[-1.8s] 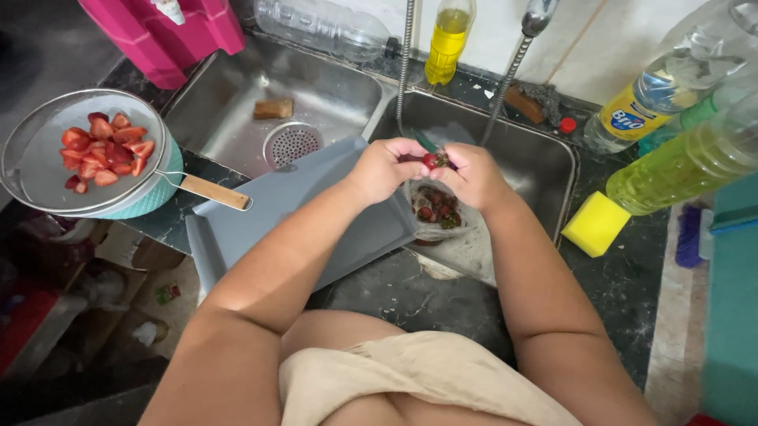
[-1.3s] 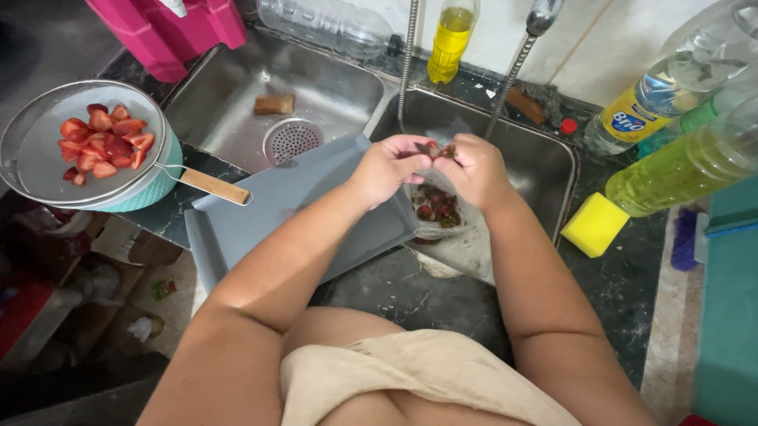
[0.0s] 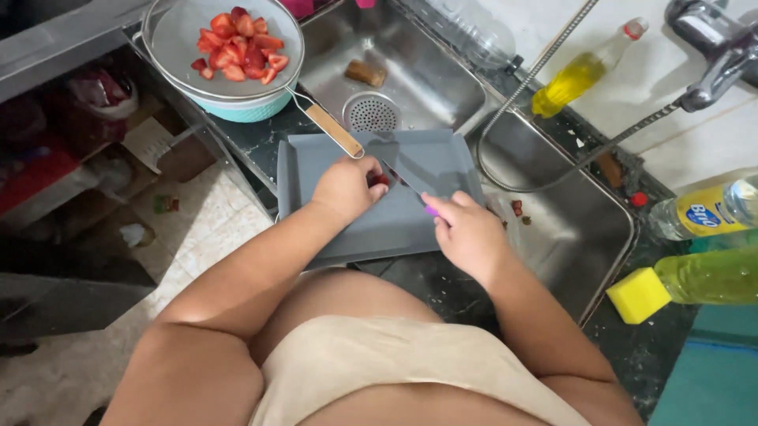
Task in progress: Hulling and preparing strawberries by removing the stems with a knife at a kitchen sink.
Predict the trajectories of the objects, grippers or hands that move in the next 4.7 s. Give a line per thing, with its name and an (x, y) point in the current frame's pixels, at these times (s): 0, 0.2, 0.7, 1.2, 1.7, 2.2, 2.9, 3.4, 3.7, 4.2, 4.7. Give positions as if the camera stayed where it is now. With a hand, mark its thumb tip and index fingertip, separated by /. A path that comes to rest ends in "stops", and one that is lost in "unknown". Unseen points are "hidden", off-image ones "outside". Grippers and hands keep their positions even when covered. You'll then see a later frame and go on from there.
purple-handled knife: (415, 194) (412, 199) (400, 190) (415, 202) (397, 192) (414, 205) (392, 190) (457, 202) (527, 172) (479, 182) (524, 182)
left hand: (384, 189)/(376, 176) (385, 186)/(378, 174) (385, 187)/(380, 176) (385, 187)/(376, 175) (385, 187)/(379, 178) (386, 187)/(378, 178) (383, 187)/(376, 180) (387, 183)/(393, 157) (406, 174)/(407, 179) (402, 182)/(404, 184) (259, 15)/(257, 8)
right hand: (438, 220)/(424, 200) (432, 222)/(417, 204) (423, 217)/(405, 196) (435, 226)/(420, 205) (415, 215)/(399, 194) (433, 230)/(418, 208) (413, 216)/(396, 195) (474, 229)/(459, 201) (534, 196)/(535, 169) (490, 204)/(486, 186) (529, 194)/(528, 185)

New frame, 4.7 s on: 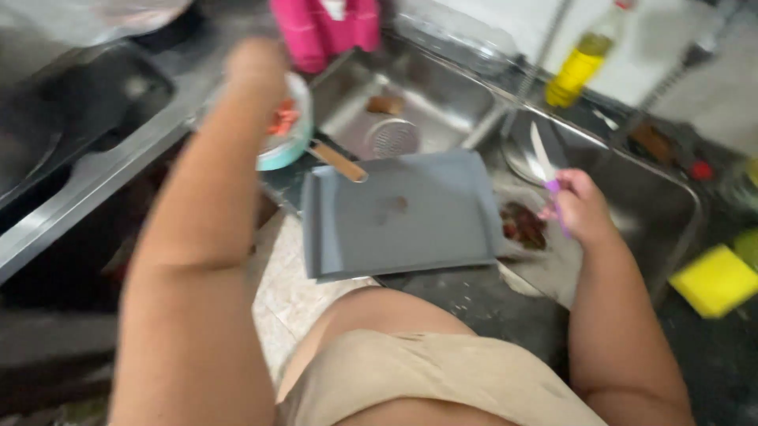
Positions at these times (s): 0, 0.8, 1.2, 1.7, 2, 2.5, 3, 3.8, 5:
purple-handled knife: (548, 178) (507, 217) (574, 181) (561, 158) (554, 159) (549, 157) (544, 160) (573, 195) (533, 168)
red strawberry: hidden hidden (537, 187) (536, 174) (538, 175) (539, 172) (536, 175) (524, 158) (538, 176)
left hand: (277, 82)/(276, 77) (461, 226)/(467, 204) (521, 204)/(530, 174) (536, 189)/(540, 161) (535, 190)/(539, 165) (536, 187)/(544, 162) (532, 188)/(532, 166) (520, 158)/(530, 146) (533, 178)/(529, 174)
right hand: (555, 189)/(553, 180) (502, 241)/(509, 227) (540, 196)/(547, 181) (576, 162)/(561, 170) (545, 184)/(550, 181) (533, 183)/(548, 179) (526, 188)/(545, 188) (586, 158)/(569, 212) (530, 180)/(540, 189)

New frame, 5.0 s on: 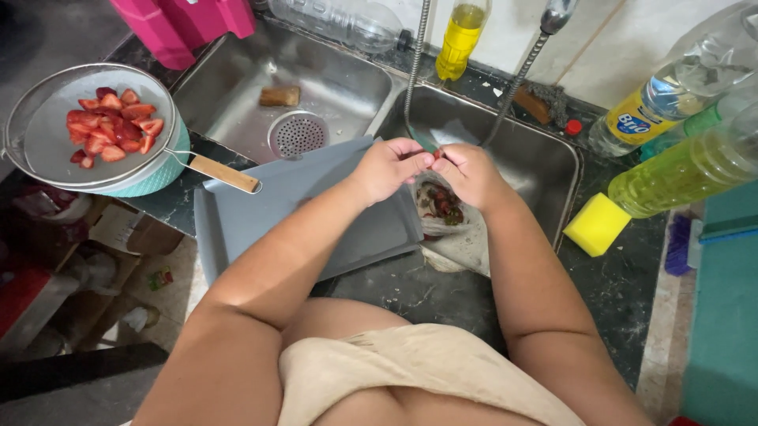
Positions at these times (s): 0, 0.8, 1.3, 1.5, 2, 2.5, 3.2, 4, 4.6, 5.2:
purple-handled knife: (429, 148) (447, 154) (354, 206) (333, 210) (329, 220) (322, 218) (318, 219) (319, 223) (322, 224) (316, 218)
red strawberry: (436, 155) (334, 199) (299, 205) (298, 202) stops
left hand: (431, 158)/(429, 154) (336, 211)/(341, 192) (310, 215)/(297, 197) (310, 208)/(300, 198) (312, 208)/(302, 200) (309, 209)/(300, 199) (306, 209)/(296, 201) stops
right hand: (428, 161)/(440, 167) (458, 172)/(454, 160) (380, 218)/(360, 190) (355, 223)/(335, 204) (348, 237)/(328, 221) (333, 230)/(313, 213) (333, 233)/(316, 217) (333, 239)/(315, 221) (338, 241)/(321, 221) (333, 235)/(318, 215)

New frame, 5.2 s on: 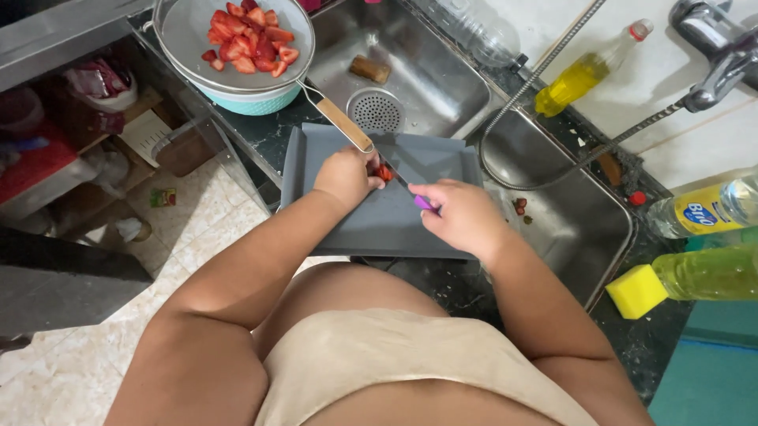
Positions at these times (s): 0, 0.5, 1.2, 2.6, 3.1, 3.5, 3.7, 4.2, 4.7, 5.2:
purple-handled knife: (412, 194) (423, 208) (411, 199) (519, 175) (573, 176) (569, 195) (575, 194) (575, 187) (589, 187) (582, 190)
left hand: (382, 184)/(373, 170) (378, 189)/(379, 175) (382, 193)/(381, 176) (429, 174)/(421, 174) (254, 13)/(238, 2) (514, 180)/(509, 181) (492, 237)/(494, 227) (487, 256)/(490, 243) (475, 255)/(479, 238) (467, 255)/(473, 240)
right hand: (424, 216)/(413, 192) (446, 230)/(427, 212) (427, 211)/(405, 197) (515, 194)/(526, 167) (567, 190)/(579, 167) (565, 194)/(562, 195) (571, 195)/(566, 195) (575, 195)/(568, 187) (587, 195)/(579, 188) (580, 196)/(571, 191)

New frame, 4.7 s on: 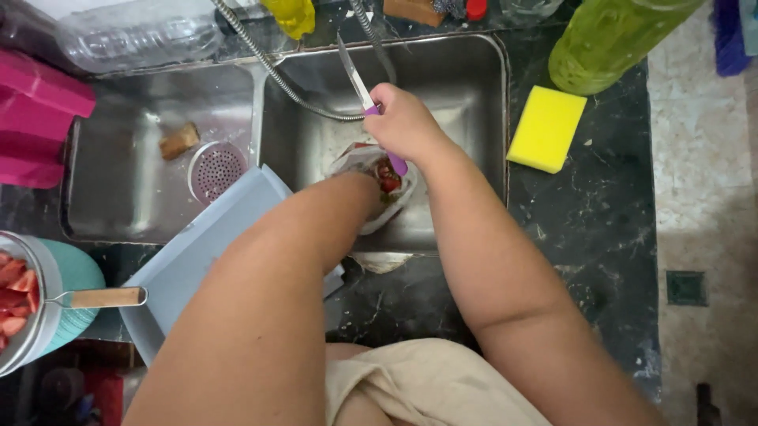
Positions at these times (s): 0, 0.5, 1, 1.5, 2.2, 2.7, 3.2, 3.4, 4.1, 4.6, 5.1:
purple-handled knife: (370, 106) (371, 114) (342, 100) (308, 123) (300, 128) (300, 137) (318, 156) (359, 163) (266, 228) (224, 299) (232, 294)
red strawberry: hidden hidden (318, 140) (310, 142) (302, 150) (302, 152) (295, 155) (274, 184) (234, 278) stops
left hand: (400, 212)/(396, 188) (396, 216)/(393, 194) (336, 161)/(330, 137) (320, 159)/(307, 127) (311, 167)/(303, 144) (313, 167)/(308, 154) (307, 166)/(298, 142) (280, 201)/(276, 165) (245, 292)/(224, 261) (240, 282)/(225, 277) (243, 283)/(228, 276)
right hand: (371, 121)/(367, 113) (370, 127)/(368, 120) (348, 108)/(343, 118) (316, 141)/(328, 146) (311, 151)/(329, 153) (313, 151)/(342, 164) (319, 148)/(349, 173) (338, 144)/(379, 183) (287, 236)/(259, 213) (259, 311)/(228, 303) (261, 299)/(235, 294)

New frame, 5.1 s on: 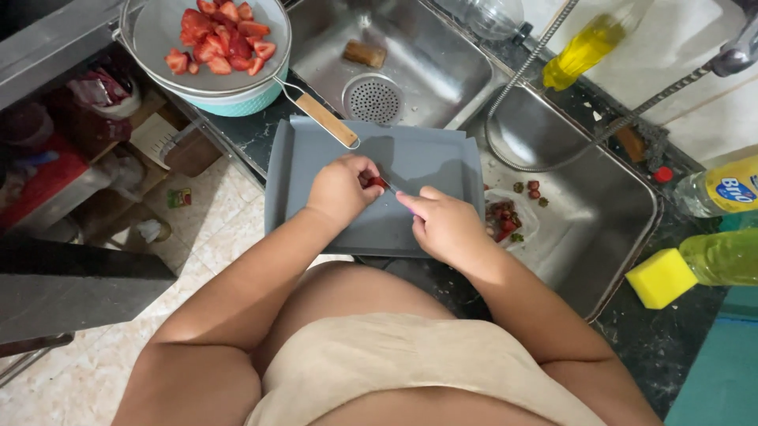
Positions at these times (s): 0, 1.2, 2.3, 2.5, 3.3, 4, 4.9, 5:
purple-handled knife: (399, 195) (401, 206) (407, 208) (404, 207) (404, 213) (527, 154) (533, 159) (540, 168)
red strawberry: (377, 182) (376, 181) (374, 179) (375, 179) (376, 177) (410, 186) hidden hidden
left hand: (380, 192)/(375, 178) (379, 191)/(371, 177) (373, 191)/(363, 181) (373, 191)/(363, 183) (372, 190)/(362, 176) (411, 197)/(410, 191) outside outside
right hand: (420, 217)/(398, 196) (419, 224)/(397, 204) (426, 228)/(404, 206) (421, 227)/(400, 206) (426, 235)/(403, 217) (523, 169)/(536, 142) (523, 171)/(529, 148) (534, 180)/(533, 163)

